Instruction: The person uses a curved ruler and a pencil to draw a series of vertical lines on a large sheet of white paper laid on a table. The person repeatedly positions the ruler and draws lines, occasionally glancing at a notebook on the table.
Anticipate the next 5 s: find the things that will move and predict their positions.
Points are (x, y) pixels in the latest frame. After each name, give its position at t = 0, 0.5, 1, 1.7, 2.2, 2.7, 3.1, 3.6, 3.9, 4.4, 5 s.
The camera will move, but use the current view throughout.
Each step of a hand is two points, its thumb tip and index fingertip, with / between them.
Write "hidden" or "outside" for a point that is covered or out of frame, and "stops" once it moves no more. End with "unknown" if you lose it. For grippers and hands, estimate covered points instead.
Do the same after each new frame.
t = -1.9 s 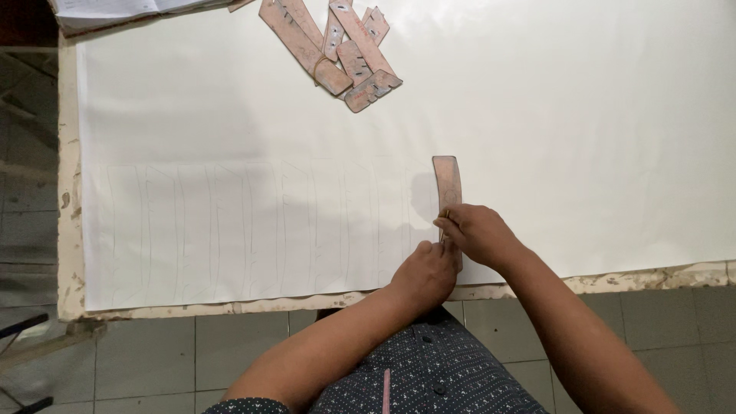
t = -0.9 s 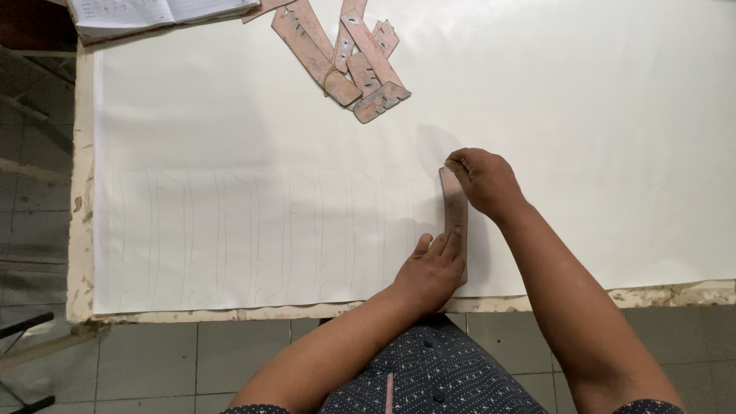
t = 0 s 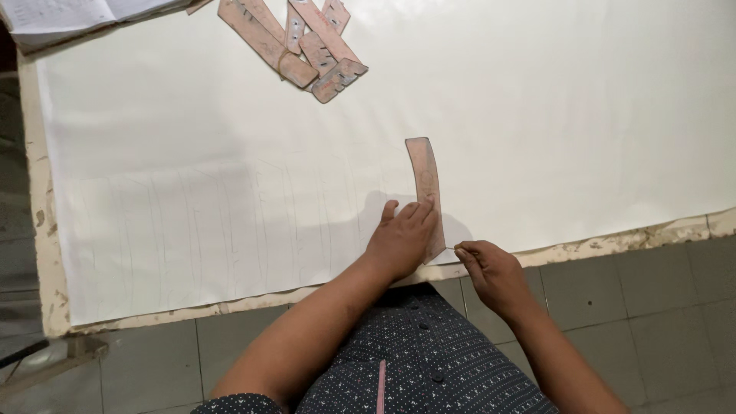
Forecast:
curved brown cardboard ruler template: (429, 198) (430, 199) (429, 201) (428, 200) (428, 201) (429, 202) (488, 255) (470, 208) (456, 200) stops
small thin pencil: (455, 247) (436, 267) (432, 252) (433, 231) (427, 220) (451, 257) (499, 269) (490, 232) (482, 220) (482, 228) hidden
left hand: (422, 239)/(433, 213) (422, 244)/(432, 219) (418, 223)/(430, 223) (421, 216)/(428, 221) (420, 217)/(429, 220) (428, 241)/(414, 225) (452, 255)/(453, 250) (440, 237)/(444, 201) (454, 236)/(445, 187) stops
right hand: (459, 253)/(460, 249) (439, 275)/(440, 269) (437, 258)/(438, 251) (434, 236)/(437, 231) (430, 227)/(432, 221) (458, 247)/(447, 248) (503, 260)/(481, 268) (485, 236)/(484, 229) (473, 230)/(475, 219) (476, 241)/(477, 221) (476, 241)/(477, 217)

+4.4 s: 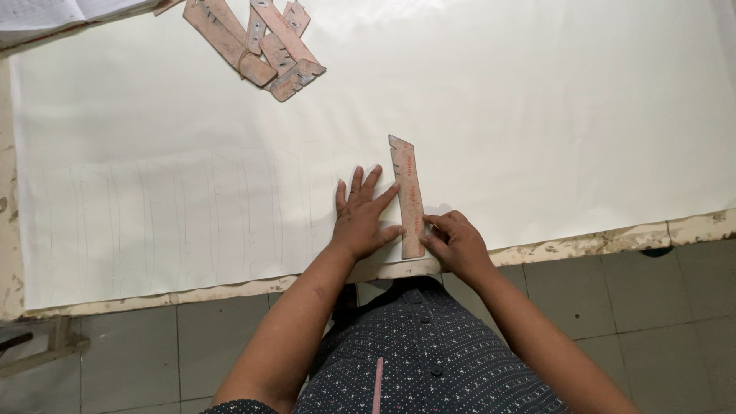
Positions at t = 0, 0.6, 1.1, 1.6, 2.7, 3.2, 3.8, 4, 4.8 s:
small thin pencil: (431, 227) hidden hidden hidden hidden (430, 190) (396, 203) (395, 186) (398, 152)
left hand: (403, 235)/(398, 187) (403, 233)/(397, 186) (402, 233)/(399, 190) (402, 233)/(399, 190) (401, 231)/(403, 207) (405, 244)/(411, 213) (414, 250)/(410, 218) (412, 247)/(413, 220) (415, 237)/(417, 214)
right hand: (424, 239)/(427, 220) (423, 239)/(427, 216) (423, 240)/(425, 212) (423, 240)/(425, 213) (422, 242)/(424, 214) (426, 195)/(427, 194) (394, 208)/(399, 207) (394, 190)/(398, 190) (399, 159)/(401, 156)

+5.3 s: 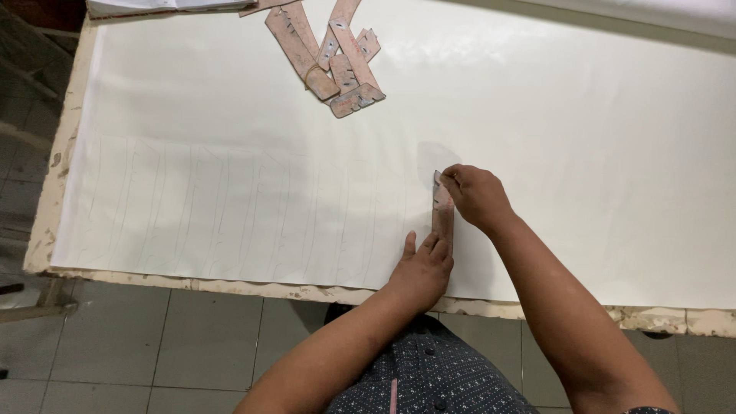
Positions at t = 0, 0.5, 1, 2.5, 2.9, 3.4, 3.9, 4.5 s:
curved brown cardboard ruler template: (443, 230) (443, 229) (443, 232) (445, 234) (451, 235) (484, 254) (476, 235) (475, 235)
small thin pencil: (442, 175) (445, 168) (464, 198) (440, 256) (477, 285) hidden hidden hidden
left hand: (440, 273)/(446, 254) (439, 272)/(446, 252) (436, 271)/(446, 254) (434, 248)/(443, 249) (445, 271)/(427, 255) (459, 235)/(469, 215) (462, 283)/(464, 235) (459, 282)/(462, 235)
right hand: (442, 179)/(446, 178) (446, 168)/(447, 167) (465, 198)/(467, 197) (443, 262)/(443, 256) (473, 280)/(455, 278) (504, 291)/(493, 286) (477, 276)/(483, 261) (475, 282)/(481, 260)

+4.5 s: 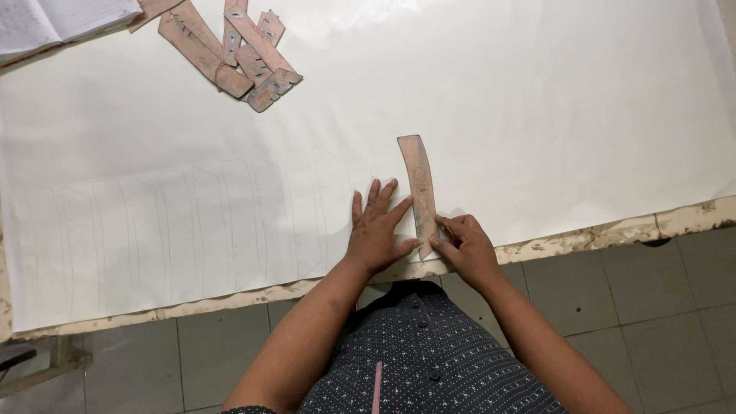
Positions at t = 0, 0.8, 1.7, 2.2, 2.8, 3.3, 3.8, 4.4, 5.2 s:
small thin pencil: hidden hidden hidden hidden (411, 203) (404, 163) (400, 129) (429, 144) (427, 259)
left hand: (417, 247)/(410, 199) (417, 246)/(410, 199) (415, 245)/(409, 199) (415, 242)/(421, 218) (423, 259)/(424, 223) (424, 245)/(423, 213) (426, 246)/(422, 210) (424, 233)/(425, 201) (410, 225)/(418, 223)
right hand: (433, 242)/(437, 218) (432, 243)/(436, 218) (431, 243)/(435, 218) (431, 241)/(437, 218) (409, 201)/(415, 203) (405, 164)/(409, 163) (401, 132)/(401, 128) (430, 145)/(433, 145) (431, 266)/(434, 260)

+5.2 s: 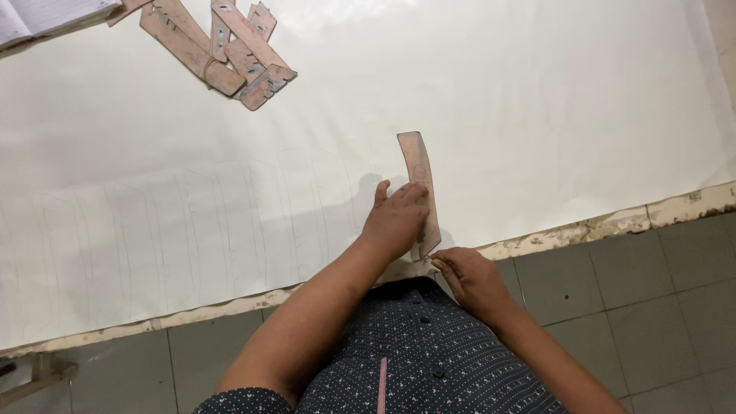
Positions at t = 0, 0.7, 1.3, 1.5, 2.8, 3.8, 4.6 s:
curved brown cardboard ruler template: (423, 192) (423, 194) (423, 194) (423, 194) (478, 203) (454, 190) (453, 191)
small thin pencil: (431, 258) (431, 243) (431, 224) (427, 218) hidden hidden hidden
left hand: (412, 223)/(420, 222) (415, 215)/(421, 220) (410, 210)/(419, 220) (409, 209)/(418, 219) (441, 188)/(451, 176) (447, 224)/(440, 177) (446, 225)/(439, 179)
right hand: (436, 264)/(439, 258) (437, 248)/(438, 243) (432, 229)/(434, 224) (428, 223)/(431, 218) (512, 207)/(496, 218) (469, 229)/(469, 210) (469, 233)/(469, 212)

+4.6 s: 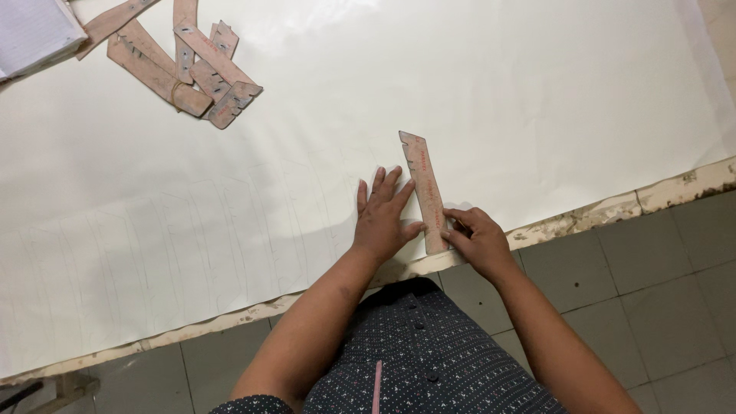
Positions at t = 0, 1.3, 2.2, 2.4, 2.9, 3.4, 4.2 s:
small thin pencil: hidden (428, 175) (411, 158) (409, 150) (403, 137) (397, 124) (434, 157)
left hand: (422, 229)/(411, 183) (433, 234)/(421, 194) (430, 232)/(432, 202) stops
right hand: (445, 234)/(445, 213) (432, 183)/(432, 176) (412, 160)/(414, 161) (410, 154)/(411, 155) (402, 138)/(402, 135) (397, 127)/(397, 125) (436, 160)/(437, 159)

